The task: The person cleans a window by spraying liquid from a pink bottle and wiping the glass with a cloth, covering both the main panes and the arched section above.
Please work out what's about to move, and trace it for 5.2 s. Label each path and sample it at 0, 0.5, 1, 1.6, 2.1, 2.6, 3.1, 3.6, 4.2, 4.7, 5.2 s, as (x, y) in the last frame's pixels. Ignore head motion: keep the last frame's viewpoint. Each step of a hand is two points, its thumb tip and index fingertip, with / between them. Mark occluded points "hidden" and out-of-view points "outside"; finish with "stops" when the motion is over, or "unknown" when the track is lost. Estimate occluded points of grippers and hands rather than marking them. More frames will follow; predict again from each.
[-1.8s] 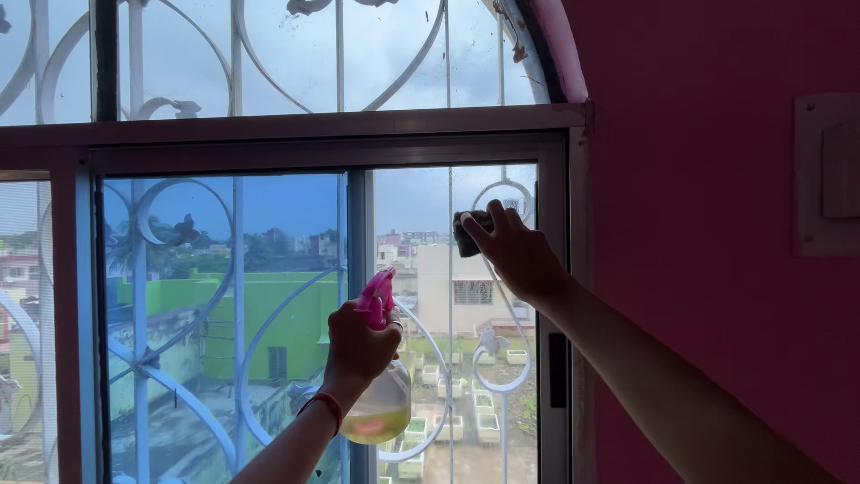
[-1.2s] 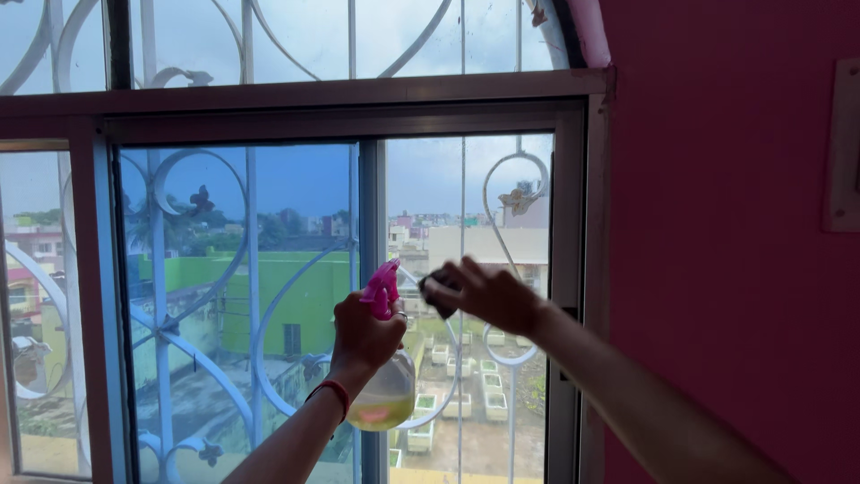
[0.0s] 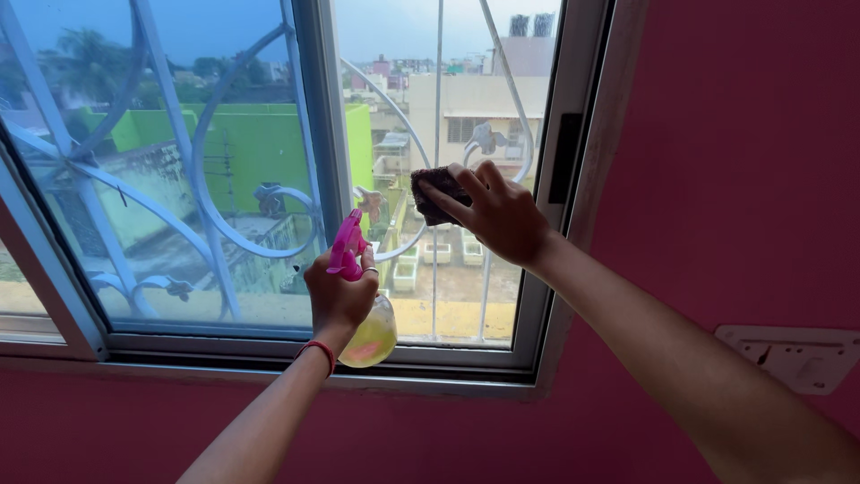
clear spray bottle with pink trigger: (359, 296) (350, 348) (351, 360) (347, 369) (396, 399) (373, 388) (272, 342) (192, 308) (212, 296) (331, 326) (343, 336)
dark folded cleaning cloth: (439, 195) (431, 255) (428, 323) (429, 345) (503, 360) (510, 321) (344, 316) (422, 247) (355, 253) (399, 288) (429, 280)
left hand: (368, 248)/(365, 253) (353, 302)/(351, 296) (371, 338)/(353, 313) (381, 366)/(350, 319) (404, 376)/(389, 348) (392, 367)/(372, 345) (287, 316)/(275, 293) (208, 281)/(202, 259) (228, 272)/(225, 248) (349, 307)/(345, 274) (361, 315)/(344, 274)
right hand: (460, 195)/(422, 183) (445, 261)/(414, 249) (444, 325)/(409, 317) (442, 356)/(413, 331) (506, 347)/(526, 335) (503, 325)/(513, 315) (358, 334)/(346, 303) (421, 281)/(430, 257) (362, 264)/(363, 242) (396, 309)/(394, 280) (424, 302)/(429, 273)

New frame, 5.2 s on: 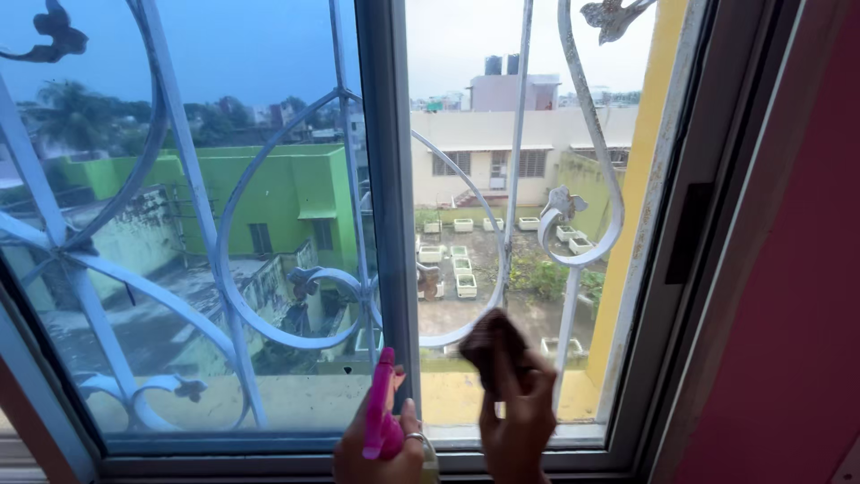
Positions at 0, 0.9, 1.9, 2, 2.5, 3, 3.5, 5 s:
clear spray bottle with pink trigger: (390, 437) (364, 467) outside outside outside (407, 475) (275, 456) (41, 463)
dark folded cleaning cloth: (494, 351) (394, 298) (531, 428) (544, 411) (545, 444) (462, 329) (380, 271) (165, 265)
left hand: (412, 404)/(386, 349) (375, 426)/(357, 405) (478, 457)/(462, 412) (486, 452)/(469, 410) (508, 442)/(488, 407) (419, 437)/(405, 396) (289, 420)/(284, 389) (58, 428)/(62, 412)
right hand: (488, 379)/(496, 343) (415, 322)/(385, 309) (543, 438)/(506, 435) (558, 413)/(516, 410) (560, 450)/(526, 431) (480, 346)/(452, 319) (390, 302)/(373, 267) (198, 291)/(116, 256)

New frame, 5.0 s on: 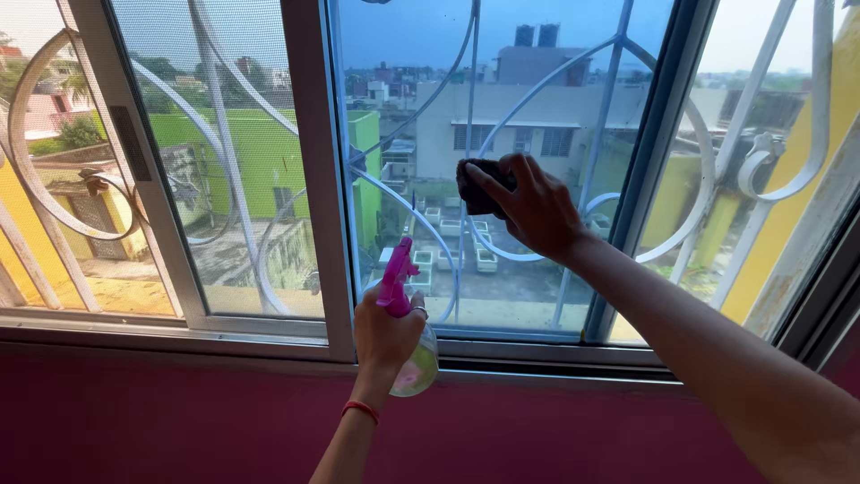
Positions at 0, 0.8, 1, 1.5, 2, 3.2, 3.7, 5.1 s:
clear spray bottle with pink trigger: (407, 325) (371, 312) (360, 318) (325, 330) (320, 323) (395, 360) (474, 361) (666, 277)
dark folded cleaning cloth: (486, 186) (433, 182) (401, 271) (384, 183) (382, 217) (474, 299) (569, 312) (746, 235)
left hand: (419, 301)/(411, 292) (384, 288)/(375, 281) (371, 291)/(365, 275) (336, 305)/(329, 307) (332, 295)/(325, 295) (402, 336)/(397, 317) (480, 337)/(474, 300) (682, 244)/(666, 222)
right hand: (493, 210)/(468, 174) (455, 195)/(421, 168) (420, 281)/(383, 262) (410, 209)/(369, 177) (407, 221)/(363, 205) (488, 324)/(463, 323) (588, 339)/(554, 332) (766, 219)/(732, 220)

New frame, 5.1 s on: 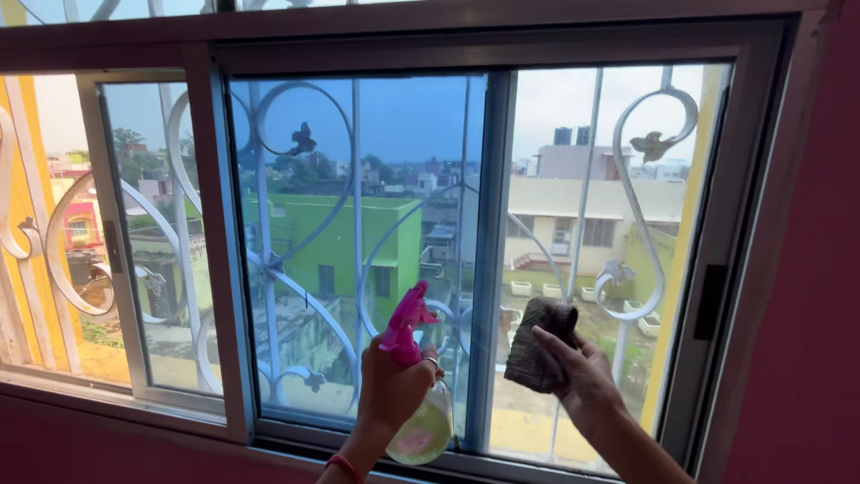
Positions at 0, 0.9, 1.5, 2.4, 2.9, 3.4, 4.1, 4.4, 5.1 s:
clear spray bottle with pink trigger: (414, 379) (439, 114) (465, 54) (317, 73) (298, 89) (410, 79) (566, 97) (605, 128) (609, 101)
dark folded cleaning cloth: (540, 346) (566, 41) outside outside (373, 15) (535, 6) outside (757, 22) (763, 24)
left hand: (429, 351)/(429, 331) (457, 93)/(467, 80) (469, 71)/(482, 63) (325, 51)/(329, 46) (306, 64)/(312, 66) (426, 51)/(429, 42) (568, 88)/(598, 1) (626, 106)/(637, 61) (605, 104)/(635, 23)
right hand: (547, 332)/(538, 330) (593, 67)/(557, 25) outside outside (385, 48)/outside (555, 43)/outside (795, 19)/outside (776, 59)/(787, 8) (782, 61)/(802, 3)

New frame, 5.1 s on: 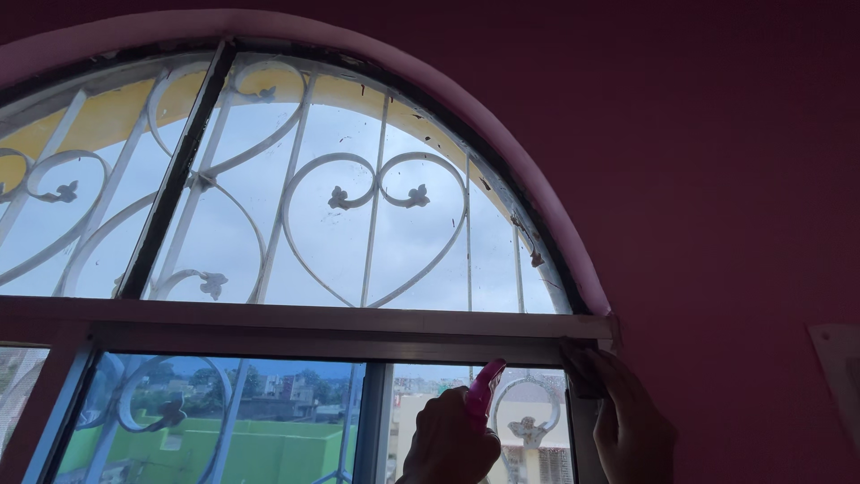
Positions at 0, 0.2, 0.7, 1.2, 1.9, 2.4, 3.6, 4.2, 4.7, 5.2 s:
clear spray bottle with pink trigger: (477, 428) (454, 430) (299, 428) (150, 443) (30, 443) (79, 454) outside outside outside outside
dark folded cleaning cloth: (583, 367) (579, 384) (511, 371) (353, 373) (117, 382) (204, 392) (535, 409) (549, 408) (541, 390) outside
left hand: (473, 433)/(489, 360) (456, 439)/(456, 406) (305, 436)/(325, 358) (164, 430)/(195, 354) (49, 431)/(73, 365) (99, 438)/(127, 382) outside/(400, 411) outside/(443, 454) outside/(422, 455) outside/(333, 479)
right hand: (607, 397)/(603, 358) (590, 403)/(578, 363) (497, 374)/(514, 343) (344, 378)/(346, 345) (93, 405)/(70, 377) (215, 414)/(182, 389) (544, 437)/(526, 398) (569, 436)/(566, 395) (556, 414)/(559, 383) outside/(380, 483)

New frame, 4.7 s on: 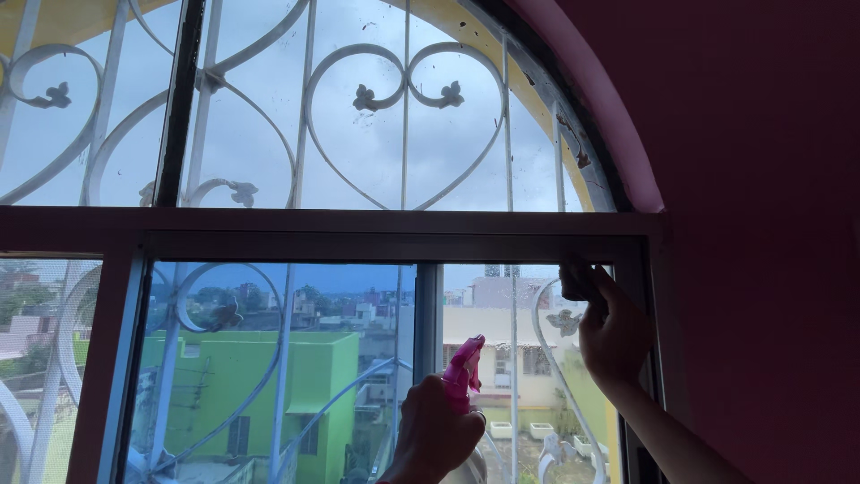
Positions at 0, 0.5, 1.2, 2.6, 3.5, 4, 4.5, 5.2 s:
clear spray bottle with pink trigger: (457, 423) (373, 414) (357, 389) (306, 394) (301, 439) (202, 471) outside outside
dark folded cleaning cloth: (579, 280) (453, 367) (482, 295) (455, 347) (532, 359) (352, 385) (295, 417) (276, 472)
left hand: (460, 414)/(476, 337) (383, 399)/(397, 357) (369, 362)/(377, 352) (325, 367)/(324, 364) (322, 407)/(321, 411) (221, 443)/(238, 360) outside/(189, 427) outside
right hand: (592, 300)/(598, 273) (462, 380)/(436, 359) (501, 325)/(480, 284) (476, 375)/(450, 332) (518, 384)/(553, 343) (348, 407)/(362, 364) (298, 445)/(300, 397) outside/(269, 463)

